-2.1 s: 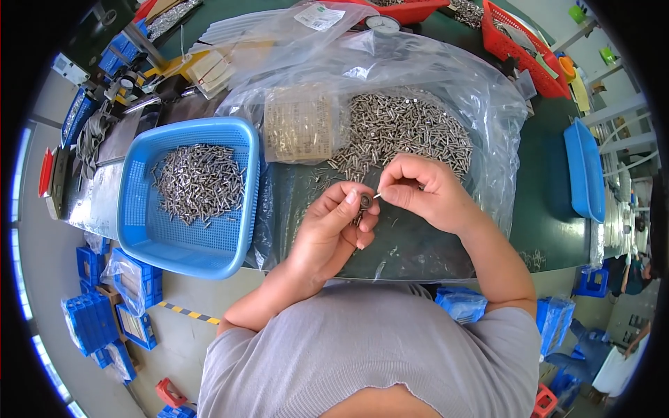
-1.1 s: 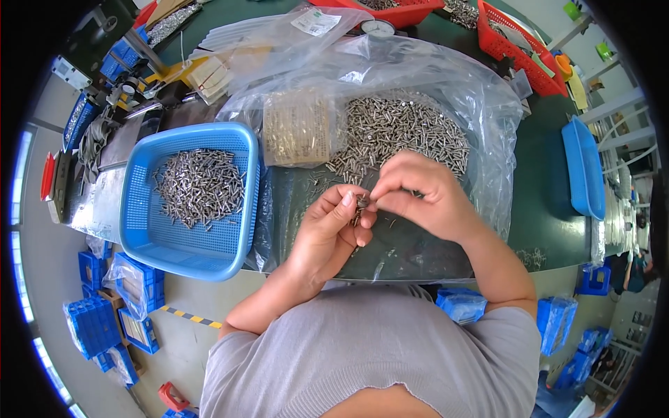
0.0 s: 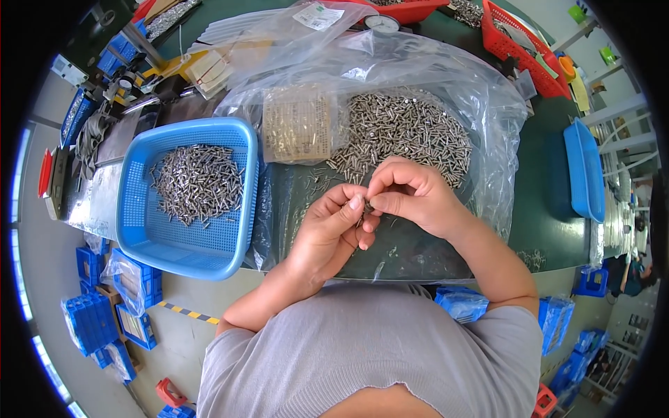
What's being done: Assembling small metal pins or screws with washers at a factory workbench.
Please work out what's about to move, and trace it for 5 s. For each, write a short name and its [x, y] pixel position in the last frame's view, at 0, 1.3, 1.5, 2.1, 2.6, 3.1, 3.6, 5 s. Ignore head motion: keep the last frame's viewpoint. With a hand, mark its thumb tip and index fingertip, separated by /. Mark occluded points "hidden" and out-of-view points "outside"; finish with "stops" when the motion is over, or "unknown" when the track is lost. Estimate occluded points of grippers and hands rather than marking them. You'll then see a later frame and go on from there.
right hand: [374, 201]/[374, 199] [391, 192]/[396, 189] [381, 200]/[386, 200] [372, 212]/[376, 197] [405, 171]/[407, 165] [393, 179]/[397, 174] [386, 187]/[385, 189] [375, 212]/[380, 197]

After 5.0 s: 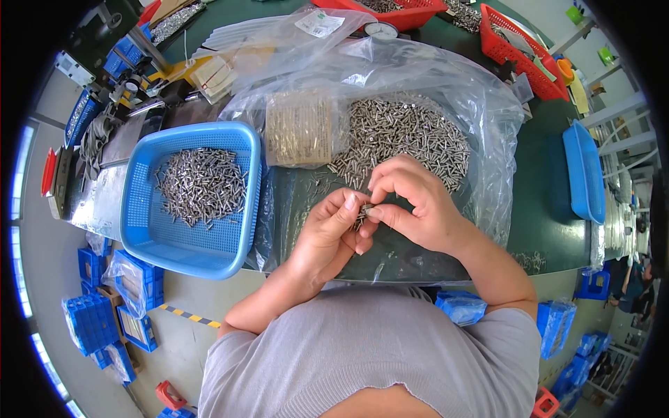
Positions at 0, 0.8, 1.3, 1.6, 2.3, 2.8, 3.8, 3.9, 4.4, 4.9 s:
small metal pin: hidden hidden hidden hidden hidden hidden hidden hidden [405, 183] [390, 190]
right hand: [376, 214]/[380, 199] [391, 184]/[392, 176] [375, 203]/[374, 201] [370, 210]/[373, 203] [406, 177]/[408, 169] [392, 188]/[400, 181] [372, 218]/[373, 201] [375, 215]/[376, 198] [417, 185]/[421, 176] [391, 191]/[392, 186]

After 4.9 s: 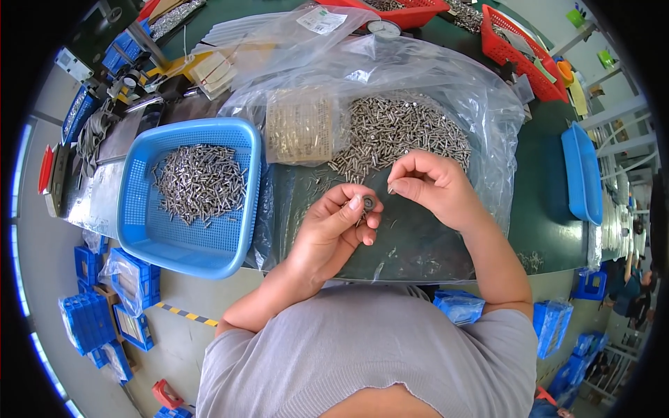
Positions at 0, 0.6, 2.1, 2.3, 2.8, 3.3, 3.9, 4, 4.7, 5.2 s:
round metal washer: [368, 204] [368, 206] [366, 199] [365, 201] [372, 202] [379, 207] [199, 163] [180, 158] [294, 193] [368, 218]
handful of small metal pins: [361, 219] [362, 222] [359, 215] [359, 216] [364, 217] [367, 226] [201, 187] [185, 179] hidden hidden
small metal pin: [391, 189] [368, 200] hidden hidden hidden hidden hidden hidden hidden hidden
small metal pin: hidden hidden [395, 175] [388, 183] [376, 200] hidden hidden hidden hidden hidden
left hand: [356, 196]/[370, 195] [357, 196]/[371, 199] [352, 192]/[370, 190] [352, 193]/[369, 191] [357, 194]/[367, 197] [367, 195]/[381, 205] [177, 157]/[200, 146] [159, 153]/[181, 146] [355, 222]/[346, 202] [191, 169]/[174, 143]
right hand: [392, 190]/[394, 185] [375, 201]/[380, 197] [404, 179]/[406, 172] [398, 182]/[400, 175] [380, 200]/[386, 198] [381, 216]/[392, 199] [397, 197]/[397, 182] [395, 198]/[394, 184] [398, 179]/[397, 168] [401, 185]/[400, 177]

